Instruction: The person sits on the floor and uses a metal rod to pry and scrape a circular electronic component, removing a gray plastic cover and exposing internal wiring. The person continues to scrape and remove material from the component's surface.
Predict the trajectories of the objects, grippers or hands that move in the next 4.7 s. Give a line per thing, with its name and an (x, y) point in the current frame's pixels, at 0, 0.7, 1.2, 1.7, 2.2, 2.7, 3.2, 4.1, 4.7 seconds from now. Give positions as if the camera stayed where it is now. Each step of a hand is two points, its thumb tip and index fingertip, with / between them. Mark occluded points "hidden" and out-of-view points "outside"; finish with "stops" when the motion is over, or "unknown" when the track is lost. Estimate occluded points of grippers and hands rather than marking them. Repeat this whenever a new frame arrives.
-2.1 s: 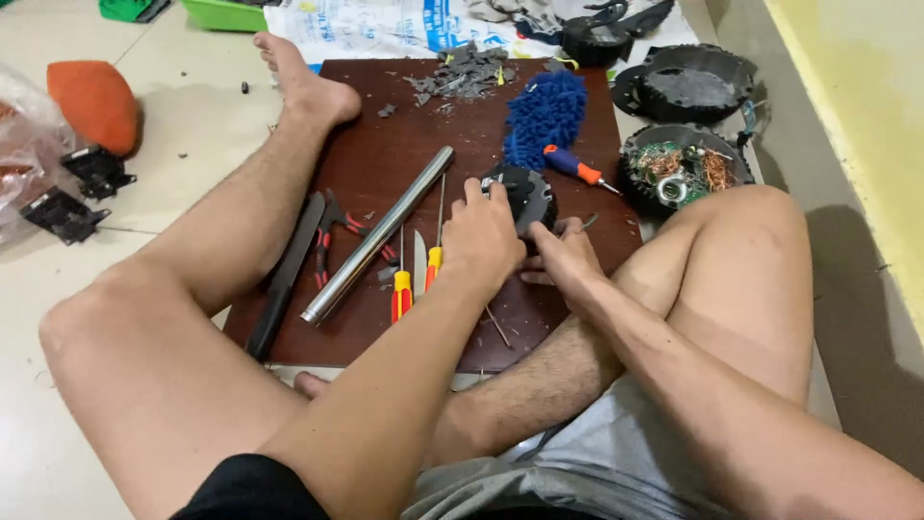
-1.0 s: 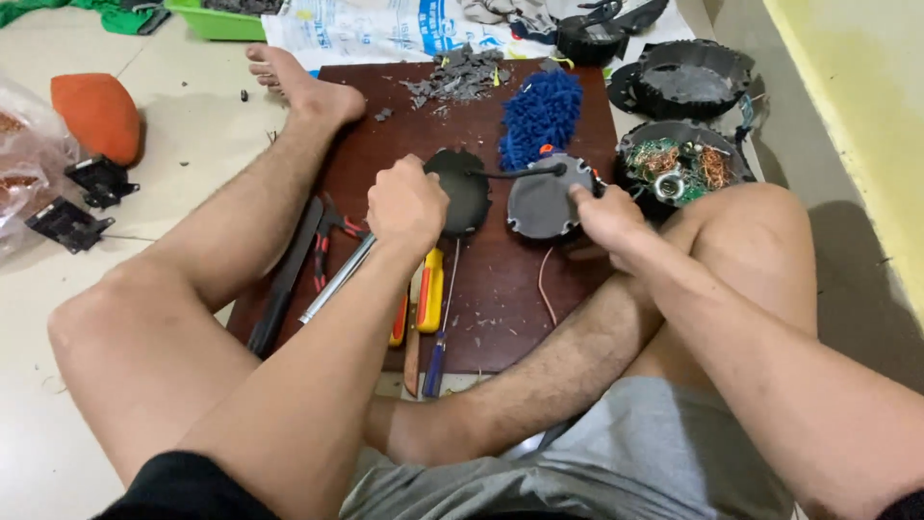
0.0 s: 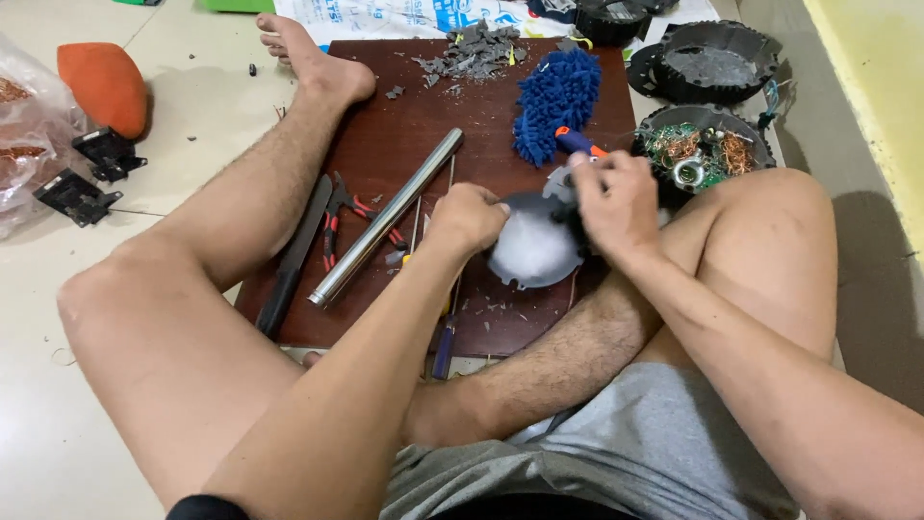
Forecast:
round gray and black component with cable: (575, 191) (588, 197) (599, 189) (591, 160) (584, 166) stops
round dark plastic cover: (534, 243) (563, 205) (479, 164) (507, 262) (513, 252) (502, 253) (501, 251) stops
long screwdriver with dark blue handle: (449, 321) (449, 321) (449, 321) (449, 321) (449, 321) (414, 287) (415, 304) (418, 313) (408, 290)
shorter yellow and red screwdriver: (411, 246) (411, 246) (411, 246) (411, 246) (411, 246) (368, 264) (355, 266) stops
longer yellow and red screwdriver: (442, 263) (442, 263) (442, 263) (442, 263) (442, 263) (398, 255) (381, 275) stops
small knife with wooden handle: (424, 253) (424, 253) (424, 253) (424, 253) (424, 253) (385, 264) (362, 283) stops
left hand: (498, 209)/(495, 203) (529, 204)/(526, 197) (477, 182)/(484, 174) (478, 248)/(472, 235) (454, 276)/(456, 266) (426, 316)/(408, 305) (433, 330)/(423, 329) (418, 350)/(424, 314) (421, 319)/(427, 290)
right hand: (572, 164)/(578, 194) (572, 176)/(584, 200) (541, 205)/(578, 212) (540, 212)/(562, 177) (527, 264)/(529, 229) (536, 279)/(510, 232) (531, 267)/(524, 231) (535, 263)/(524, 231) (522, 271)/(522, 241)

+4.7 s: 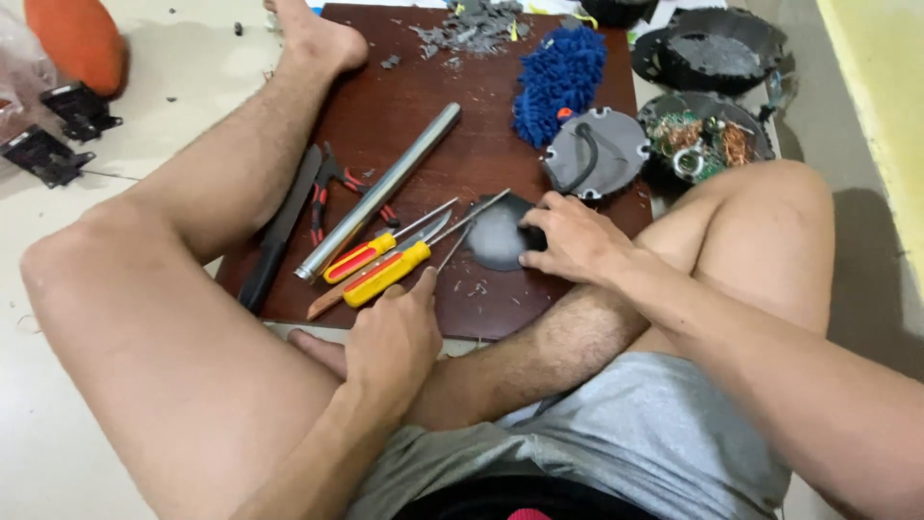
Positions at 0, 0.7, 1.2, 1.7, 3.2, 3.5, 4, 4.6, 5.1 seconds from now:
round gray and black component with cable: (596, 155) (596, 155) (596, 155) (596, 155) (593, 158) (548, 192) (580, 180) (568, 185) (552, 206)
round dark plastic cover: (502, 233) (503, 242) (582, 202) (666, 116) (716, 61) stops
long screwdriver with dark blue handle: (437, 272) (415, 265) (423, 272) (422, 271) (396, 253) (398, 265) (416, 279) (392, 239) (354, 197)
shorter yellow and red screwdriver: (375, 248) (375, 248) (375, 248) (375, 248) (375, 248) (375, 248) (375, 248) (358, 231) (329, 193)
longer yellow and red screwdriver: (406, 261) (406, 261) (406, 261) (406, 261) (406, 261) (406, 261) (406, 261) (391, 230) (348, 192)
small knife with wooden handle: (378, 266) (378, 266) (378, 266) (378, 266) (378, 266) (378, 266) (378, 266) (355, 253) (369, 234)
shiny metal tube: (378, 192) (378, 192) (378, 192) (378, 192) (378, 192) (378, 192) (378, 192) (378, 192) (345, 149)
red and black pliers: (332, 181) (332, 181) (332, 181) (332, 181) (332, 181) (332, 181) (332, 181) (332, 181) (338, 159)
left hand: (423, 304)/(429, 275) (422, 285)/(419, 272) (422, 289)/(418, 284) (423, 290)/(418, 290) (408, 272)/(402, 274) (419, 278)/(417, 275) (435, 296)/(429, 291) (397, 253)/(394, 255) (353, 217)/(349, 220)
right hand: (526, 260)/(527, 229) (489, 260)/(546, 198) (598, 148)/(596, 161) (713, 96)/(721, 97) (598, 170)/(647, 150) (570, 191)/(583, 163) (563, 202)/(607, 143) (562, 195)/(605, 147) (550, 210)/(564, 160)

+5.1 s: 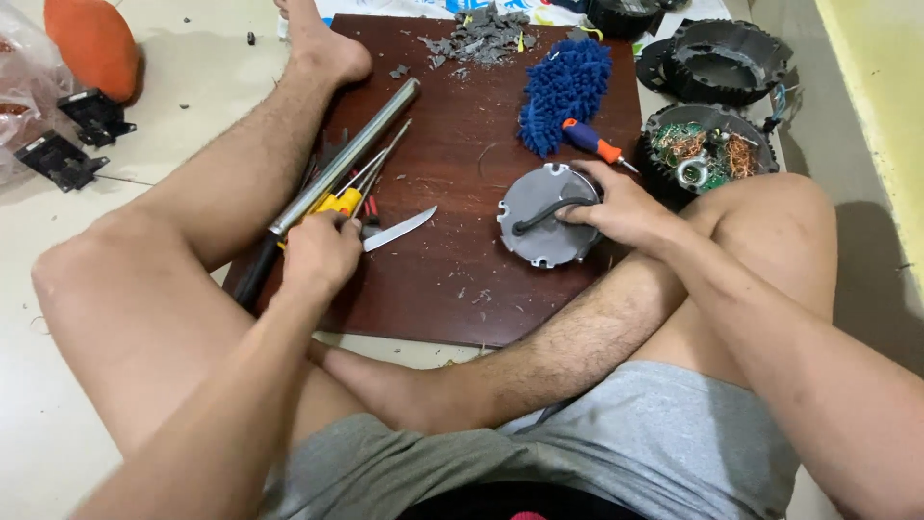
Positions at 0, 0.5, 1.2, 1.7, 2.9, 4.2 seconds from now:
round gray and black component with cable: (550, 217) (541, 221) (559, 241) (560, 248) (547, 260) (557, 261)
long screwdriver with dark blue handle: (354, 209) (438, 273) (468, 286) (473, 281) (471, 306) (469, 293)
shorter yellow and red screwdriver: (329, 202) (312, 219) stops
longer yellow and red screwdriver: (348, 201) (334, 219) stops
small knife with wooden handle: (368, 243) (351, 256) stops
large black knife: (277, 231) (264, 244) stops
left hand: (353, 225)/(349, 227) (432, 290)/(434, 276) (453, 310)/(468, 295) (455, 297)/(475, 291) (462, 344)/(469, 320) (459, 318)/(475, 303)
right hand: (549, 220)/(563, 170) (541, 198)/(560, 184) (530, 198)/(538, 194) (527, 209)/(535, 209) (519, 223)/(530, 233) (521, 224)/(531, 236)

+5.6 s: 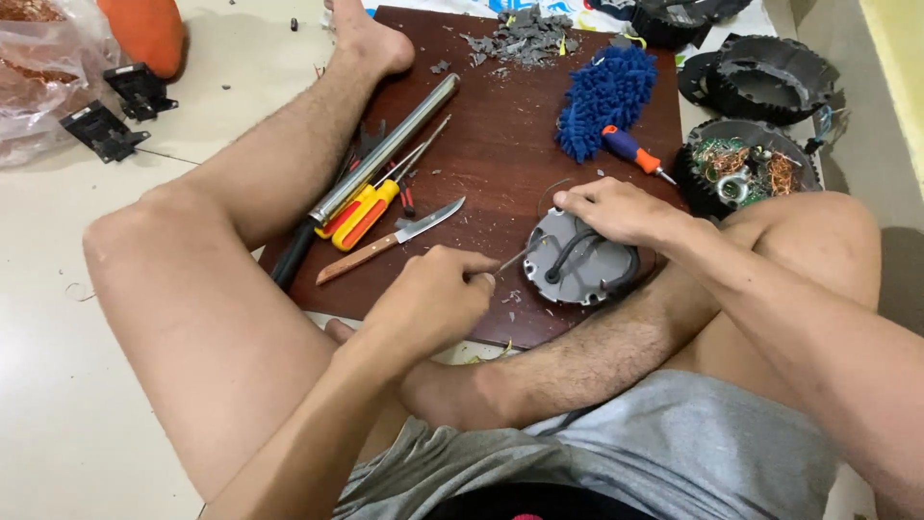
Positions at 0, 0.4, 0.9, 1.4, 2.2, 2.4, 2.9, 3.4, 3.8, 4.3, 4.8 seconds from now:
long screwdriver with dark blue handle: (497, 272) (518, 273) (536, 300) (520, 279) (553, 280) (561, 293) (554, 269) (544, 282) (537, 293) (501, 283) hidden
left hand: (479, 287)/(499, 276) (502, 282)/(519, 293) (533, 342)/(533, 311) (514, 299)/(524, 284) (551, 319)/(555, 302) (566, 336)/(560, 299) (553, 291)/(554, 274) (517, 293)/(514, 283) (536, 343)/(534, 307) (486, 305)/(499, 291) (520, 308)/(524, 302)
right hand: (557, 197)/(555, 213) (555, 205)/(554, 221) (569, 204)/(568, 222) (577, 201)/(586, 209) (588, 201)/(587, 210) (590, 201)/(591, 210) (589, 198)/(595, 203) (582, 213)/(580, 222) (580, 202)/(581, 213) (578, 202)/(579, 210) (588, 208)/(589, 218)

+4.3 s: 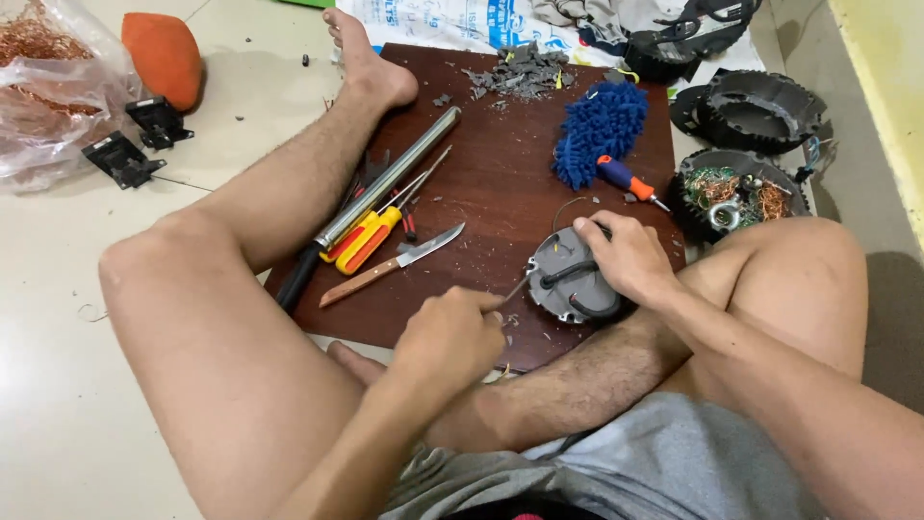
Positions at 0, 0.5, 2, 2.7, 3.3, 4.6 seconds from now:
long screwdriver with dark blue handle: (504, 300) hidden hidden (523, 293) (507, 312) (512, 313)
left hand: (489, 321)/(502, 307) (522, 324)/(526, 318) (502, 329)/(505, 327) (513, 326)/(526, 308) (499, 309)/(506, 296) (523, 326)/(521, 297)
right hand: (579, 222)/(579, 230) (588, 229)/(589, 238) (571, 236)/(572, 245) (580, 223)/(579, 233) (578, 218)/(587, 223) (598, 200)/(599, 217)

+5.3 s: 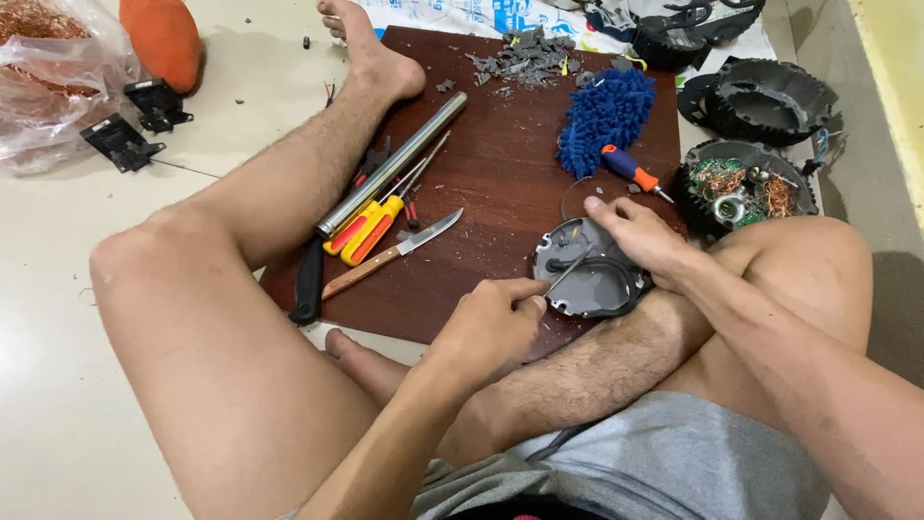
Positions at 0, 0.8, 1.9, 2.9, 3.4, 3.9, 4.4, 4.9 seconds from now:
round gray and black component with cable: (589, 269) (565, 245) (581, 252) (586, 241) (585, 237) stops
long screwdriver with dark blue handle: (547, 292) (541, 304) (578, 312) (592, 312) (586, 312) (581, 311) (558, 315) (559, 314)
left hand: (532, 307)/(550, 294) (519, 327)/(547, 315) (565, 354)/(578, 330) (580, 363)/(587, 325) (564, 302)/(571, 295) (572, 325)/(581, 304) (547, 327)/(554, 310) (550, 333)/(558, 313)
right hand: (578, 204)/(585, 227) (555, 196)/(577, 202) (601, 199)/(597, 223) (622, 187)/(633, 214) (630, 184)/(629, 205) (640, 194)/(619, 213) (577, 252)/(611, 231) (616, 203)/(622, 228)

